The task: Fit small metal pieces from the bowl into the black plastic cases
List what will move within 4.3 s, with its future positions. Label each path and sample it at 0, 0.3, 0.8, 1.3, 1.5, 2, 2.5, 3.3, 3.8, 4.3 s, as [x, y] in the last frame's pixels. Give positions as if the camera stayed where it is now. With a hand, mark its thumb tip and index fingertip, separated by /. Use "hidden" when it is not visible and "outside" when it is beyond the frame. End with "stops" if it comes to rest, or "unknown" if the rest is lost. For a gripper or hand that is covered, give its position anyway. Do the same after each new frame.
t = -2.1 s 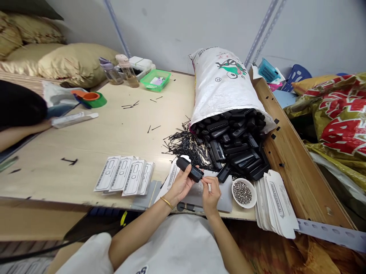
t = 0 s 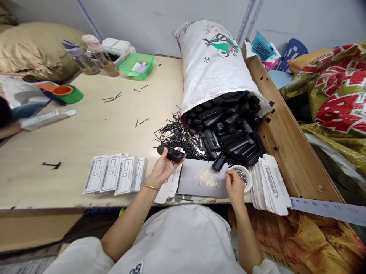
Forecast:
black plastic case: [171, 154] [177, 160] [184, 166] [185, 168] [186, 169] [187, 169] [184, 167] [191, 162] [204, 173] [214, 173]
left hand: [167, 147]/[175, 147] [175, 154]/[181, 152] [183, 161]/[185, 161] [184, 163]/[188, 161] [186, 163]/[188, 161] [184, 165]/[190, 162] [185, 164]/[186, 162] [192, 160]/[194, 160] [203, 165]/[208, 176] [180, 169]/[182, 169]
right hand: [227, 174]/[225, 175] [204, 183]/[203, 185] [199, 175]/[199, 175] [202, 174]/[199, 176] [203, 175]/[200, 177] [202, 174]/[200, 176] [202, 176]/[200, 177] [218, 174]/[217, 174] [208, 161]/[203, 156] [225, 171]/[229, 172]

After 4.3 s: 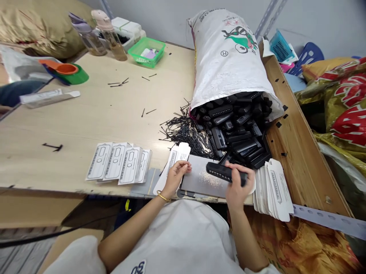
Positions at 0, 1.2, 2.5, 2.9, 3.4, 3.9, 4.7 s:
black plastic case: [226, 174] [202, 184] [202, 184] [202, 184] [202, 179] [200, 157] [202, 160]
white cardboard box: [173, 165] [175, 166] [187, 184] [187, 183] [174, 150] [183, 169] [199, 164]
left hand: [188, 165]/[189, 165] [176, 168]/[171, 155] [198, 163]/[188, 152] [195, 163]/[184, 147] [183, 156]/[174, 145] [190, 170]/[189, 154] [203, 167]/[197, 149]
right hand: [237, 172]/[240, 174] [189, 157]/[188, 151] [201, 156]/[200, 156] [200, 156]/[199, 159] [198, 185]/[189, 184] [210, 149]/[206, 145] [211, 157]/[208, 154]

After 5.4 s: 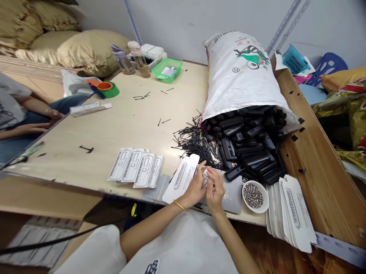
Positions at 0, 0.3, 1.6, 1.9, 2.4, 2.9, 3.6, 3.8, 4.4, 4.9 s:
black plastic case: [234, 172] [234, 172] [234, 172] [236, 172] [216, 170] [209, 175] [227, 181] [210, 180] [210, 180] [207, 178]
white cardboard box: [205, 179] [167, 169] hidden hidden hidden hidden hidden hidden hidden hidden
white cardboard box: [180, 177] [180, 177] [180, 177] [180, 177] [180, 177] [180, 177] [180, 177] [178, 178] [185, 185] [198, 194]
pile of packed white boxes: [136, 168] [136, 168] [111, 159] stops
left hand: [210, 183]/[206, 163] [178, 165]/[171, 154] [154, 156]/[146, 141] [238, 181]/[239, 169] [214, 169]/[211, 163] [203, 169]/[205, 167] [227, 180]/[225, 172] [201, 178]/[197, 162] [193, 179]/[199, 176] [205, 180]/[202, 166]
right hand: [209, 179]/[205, 173] [210, 181]/[209, 173] [252, 191]/[251, 189] [252, 192]/[248, 192] [235, 187]/[235, 187] [223, 187]/[221, 189] [247, 182]/[245, 182] [210, 170]/[208, 170] [199, 164]/[206, 167] [206, 168]/[204, 171]

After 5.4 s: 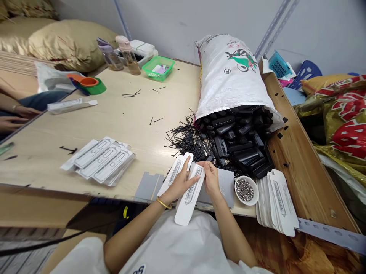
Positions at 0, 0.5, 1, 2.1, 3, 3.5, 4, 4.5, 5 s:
black plastic case: [200, 173] [198, 173] [209, 161] [205, 168] hidden hidden hidden hidden hidden
black plastic case: hidden hidden hidden [221, 146] [221, 146] [221, 146] [220, 144] [203, 166] [201, 168]
white cardboard box: [190, 193] [177, 156] [187, 172] [205, 168] [199, 176] [131, 170] stops
left hand: [200, 176]/[189, 157] [189, 167]/[184, 154] [192, 177]/[192, 158] [209, 175]/[203, 155] [201, 177]/[197, 162] [198, 153]/[194, 144] [222, 150]/[211, 134] [202, 164]/[201, 160] [202, 166]/[200, 162]
right hand: [203, 162]/[200, 166] [196, 172]/[190, 170] [216, 155]/[221, 152] [218, 162]/[218, 158] [203, 178]/[200, 169] [243, 185]/[241, 186] [242, 184]/[241, 183] [216, 179]/[214, 181] [215, 179]/[212, 181]

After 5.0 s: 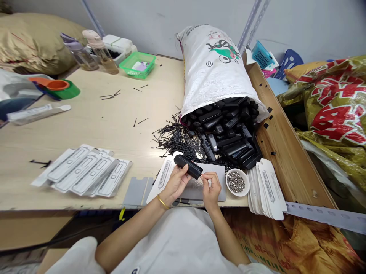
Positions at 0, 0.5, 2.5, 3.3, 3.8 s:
black plastic case: [188, 167] [201, 167] [197, 179] [197, 162] [192, 165]
white cardboard box: [163, 177] [163, 177] [183, 180] [184, 169] [190, 166]
left hand: [190, 165]/[188, 161] [204, 175]/[203, 167] [188, 170]/[184, 151] [186, 174]/[186, 159] [196, 172]/[189, 153]
right hand: [204, 176]/[201, 178] [219, 171]/[218, 171] [197, 157]/[198, 157] [201, 157]/[203, 153] [205, 150]/[204, 149]

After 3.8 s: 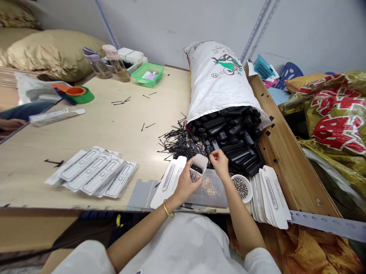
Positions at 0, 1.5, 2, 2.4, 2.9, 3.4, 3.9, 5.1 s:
black plastic case: [212, 154] [212, 154] [215, 156] [206, 157] [203, 165] [200, 167] [199, 169] [206, 171]
white cardboard box: [196, 170] [137, 172] stops
left hand: [201, 176]/[194, 158] [150, 165]/[147, 154] [209, 152]/[214, 153] [202, 165]/[202, 155] [199, 161]/[198, 160] [195, 165]/[197, 163] [193, 167]/[195, 165] [198, 178]/[194, 167]
right hand: [209, 155]/[208, 154] [239, 184]/[237, 183] [240, 185]/[239, 186] [225, 180]/[224, 178] [215, 177]/[213, 177] [211, 175]/[209, 177] [210, 176]/[208, 177] [223, 178]/[221, 178]

